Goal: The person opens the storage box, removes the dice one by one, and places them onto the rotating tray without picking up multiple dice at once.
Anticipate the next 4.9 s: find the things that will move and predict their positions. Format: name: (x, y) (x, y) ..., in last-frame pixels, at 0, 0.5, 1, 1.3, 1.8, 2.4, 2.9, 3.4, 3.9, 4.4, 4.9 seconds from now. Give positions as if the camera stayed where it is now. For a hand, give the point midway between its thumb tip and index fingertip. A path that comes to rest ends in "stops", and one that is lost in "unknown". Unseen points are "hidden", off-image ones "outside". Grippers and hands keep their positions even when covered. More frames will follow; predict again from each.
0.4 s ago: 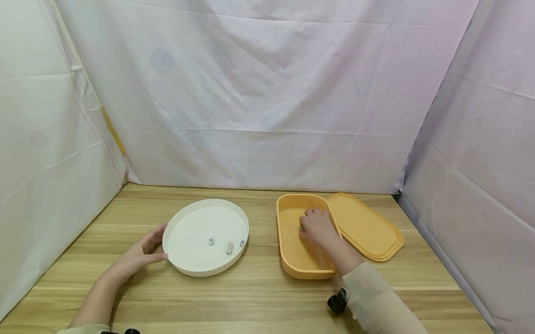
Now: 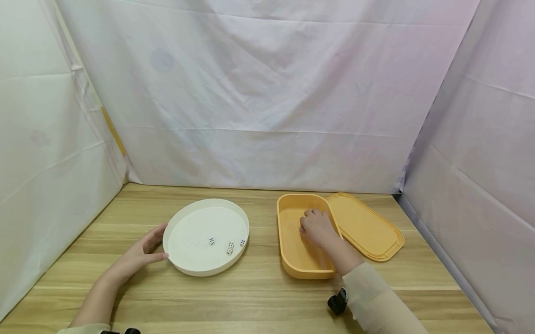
small white die: hidden hidden hidden hidden (294, 222) (281, 221) (266, 225) (251, 227) (241, 232) stops
right hand: (303, 233) (304, 232) (302, 230) (300, 227) (292, 225) (280, 226) (266, 228) (252, 232) (240, 234) stops

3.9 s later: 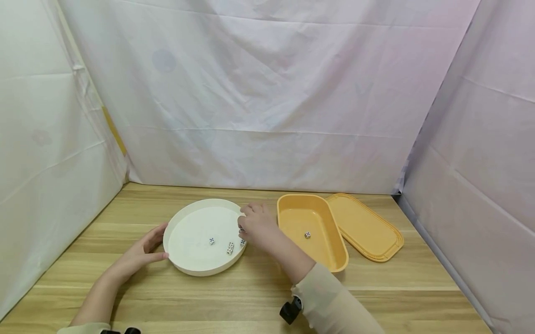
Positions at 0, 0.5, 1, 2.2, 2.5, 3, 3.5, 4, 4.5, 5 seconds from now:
right hand: (241, 234) (237, 234) (238, 233) (256, 230) (264, 229) (278, 230) (287, 232) (296, 234) (302, 236) (306, 237)

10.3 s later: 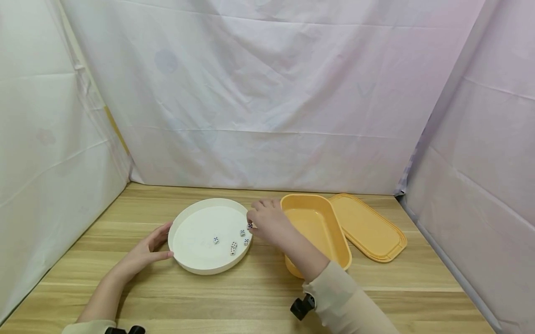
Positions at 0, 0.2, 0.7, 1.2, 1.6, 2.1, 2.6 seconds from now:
small white die: (250, 225) (246, 227) (239, 229) (236, 230) (231, 232) stops
left hand: (171, 239) (171, 239) (172, 239) (171, 239) (171, 239) (170, 236) (166, 230)
right hand: (250, 230) (246, 231) (240, 234) (236, 235) (236, 235) (239, 233) (246, 228)

